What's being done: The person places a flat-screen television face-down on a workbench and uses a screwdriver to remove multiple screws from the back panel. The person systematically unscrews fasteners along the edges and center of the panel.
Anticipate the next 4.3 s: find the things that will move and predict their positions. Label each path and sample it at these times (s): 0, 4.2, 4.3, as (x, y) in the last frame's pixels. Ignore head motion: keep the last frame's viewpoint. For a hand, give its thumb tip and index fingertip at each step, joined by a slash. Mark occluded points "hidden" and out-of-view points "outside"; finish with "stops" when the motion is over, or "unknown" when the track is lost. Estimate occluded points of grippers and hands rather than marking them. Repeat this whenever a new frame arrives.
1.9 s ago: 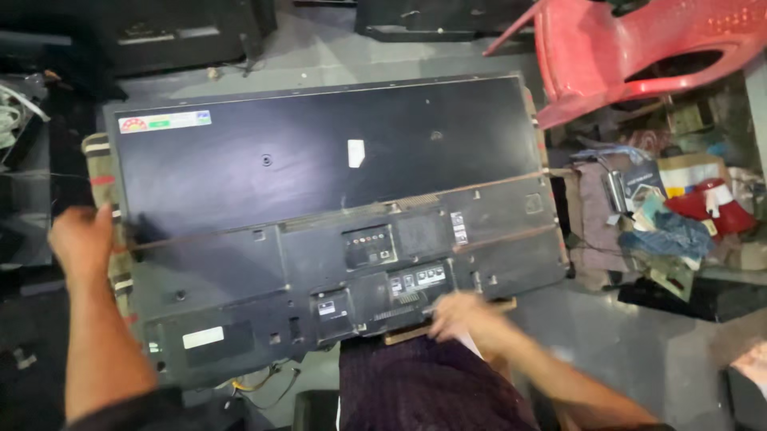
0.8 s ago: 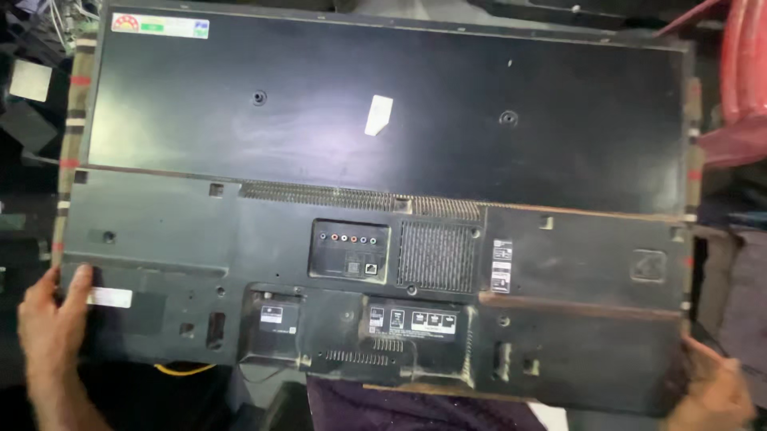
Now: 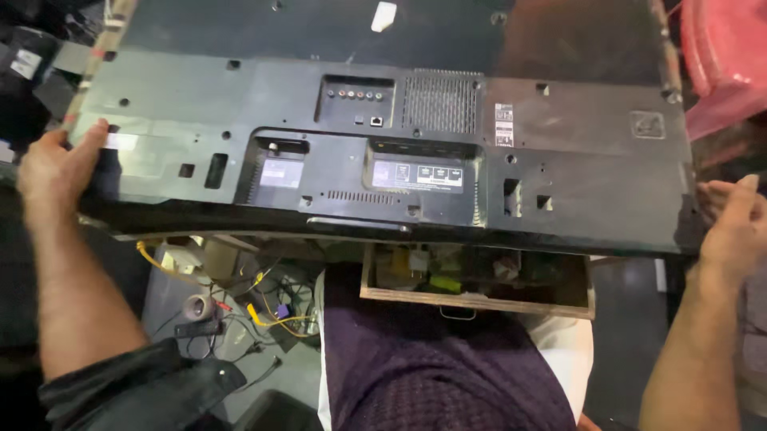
black flat-screen television: (374, 69) (392, 87) (392, 87)
right hand: (750, 183)/(714, 187) (532, 335)/(523, 325) (534, 331)/(527, 323)

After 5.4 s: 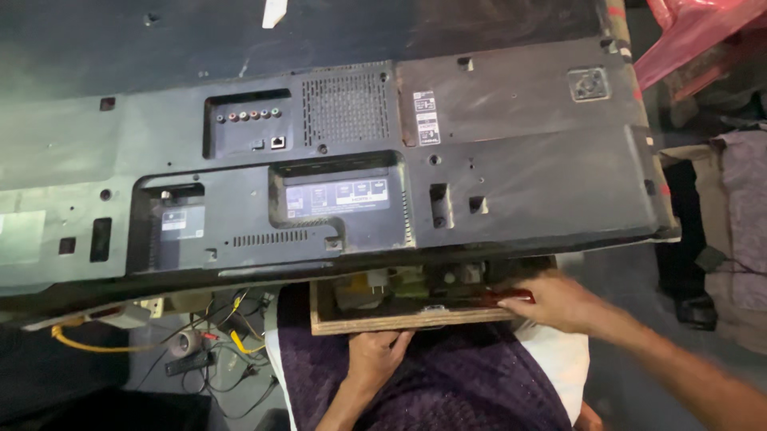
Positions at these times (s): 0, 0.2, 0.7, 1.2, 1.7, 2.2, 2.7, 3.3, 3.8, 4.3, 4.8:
wooden drawer: (429, 299) (419, 291) (395, 265) hidden hidden hidden hidden hidden hidden hidden hidden
orange-handled screwdriver: (494, 297) (516, 289) outside outside (754, 161) outside outside outside outside outside outside
left hand: (410, 330)/(405, 326) (404, 310)/(397, 307) (399, 270)/(390, 253) (649, 172)/(664, 149) (679, 182)/(691, 174) (655, 183)/(667, 184) (530, 312)/(532, 309) (374, 283)/(377, 278) (371, 288)/(371, 282) stops
right hand: (506, 304)/(502, 289) (541, 309)/(537, 288) outside outside outside outside outside outside outside outside outside

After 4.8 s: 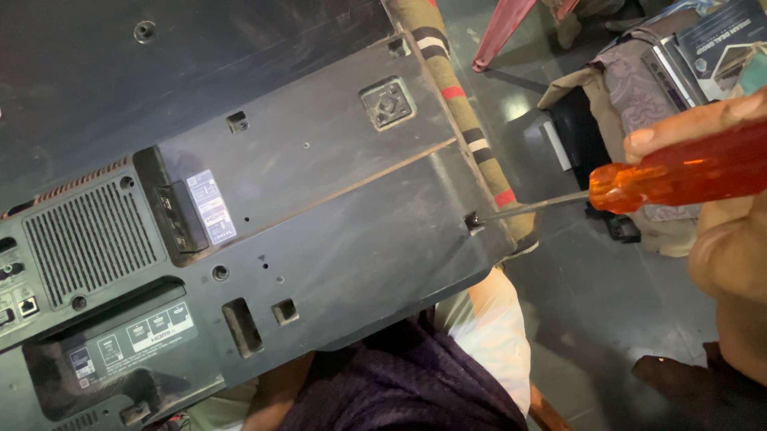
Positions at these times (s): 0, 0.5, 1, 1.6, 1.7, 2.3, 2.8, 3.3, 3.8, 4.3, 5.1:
orange-handled screwdriver: (611, 189) (613, 191) (608, 191) (551, 200) (540, 209) (523, 218) (537, 214) (545, 194) (526, 237) (535, 227) (554, 196)
left hand: (302, 345)/(302, 336) (305, 344)/(305, 335) (307, 342)/(306, 333) (317, 331)/(316, 321) (322, 325)/(321, 315) (339, 327)/(343, 311) (100, 353)/(108, 333) (106, 70)/(97, 65) (153, 49)/(141, 47) (275, 60)/(287, 48) (521, 153)/(554, 116)
right hand: (762, 155)/(693, 116) (735, 167)/(691, 121) (762, 154)/(695, 113) (631, 174)/(694, 106) (625, 152)/(725, 89) (724, 78)/(670, 84) (739, 12)/(680, 50) outside/(692, 5) (711, 48)/(570, 53) (727, 2)/(592, 17) unknown

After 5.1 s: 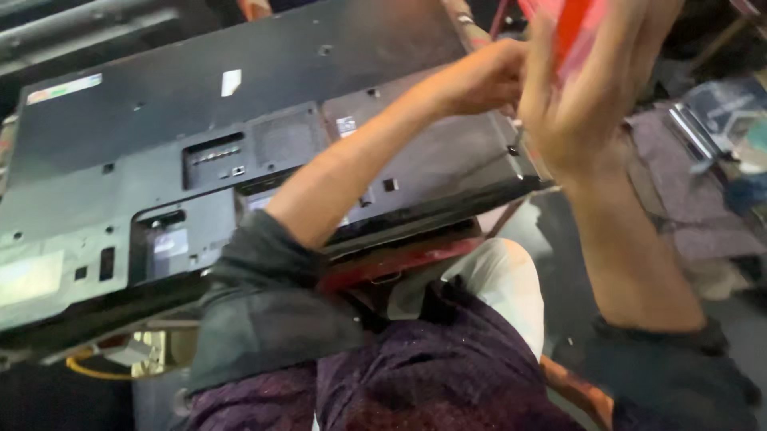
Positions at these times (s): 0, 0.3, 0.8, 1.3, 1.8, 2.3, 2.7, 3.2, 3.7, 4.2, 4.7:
orange-handled screwdriver: (556, 62) (559, 68) (542, 66) (528, 81) (544, 87) (546, 82) (546, 92) (547, 92) (545, 90) (578, 48) (548, 2)
left hand: (549, 94)/(566, 74) (555, 95)/(558, 84) (534, 116)/(527, 114) (521, 130)/(521, 126) (532, 137)/(529, 134) (533, 137)/(532, 138) (529, 142)/(534, 138) (526, 142)/(533, 135) (528, 141)/(532, 135) (521, 142)/(531, 130) (468, 94)/(476, 95)
right hand: (461, 96)/(516, 40) (287, 332)/(235, 329) (342, 382)/(323, 342) (470, 242)/(495, 219) (557, 35)/(547, 25) (520, 88)/(543, 59) (529, 101)/(524, 98) (533, 100)/(534, 97) (533, 103)/(532, 100) (561, 63)/(553, 63) outside

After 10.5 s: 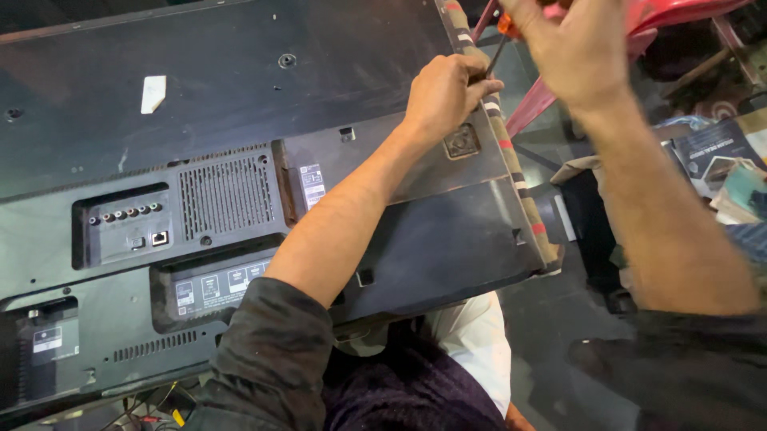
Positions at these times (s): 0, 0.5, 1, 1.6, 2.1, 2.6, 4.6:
orange-handled screwdriver: (509, 26) (519, 25) (512, 25) (527, 0) outside (364, 46) hidden
left hand: (498, 83)/(483, 88) (494, 86)/(480, 90) (494, 86)/(485, 86) (479, 95)/(484, 85) (346, 41)/(357, 50) (357, 108)/(360, 99) (369, 92)/(354, 96)

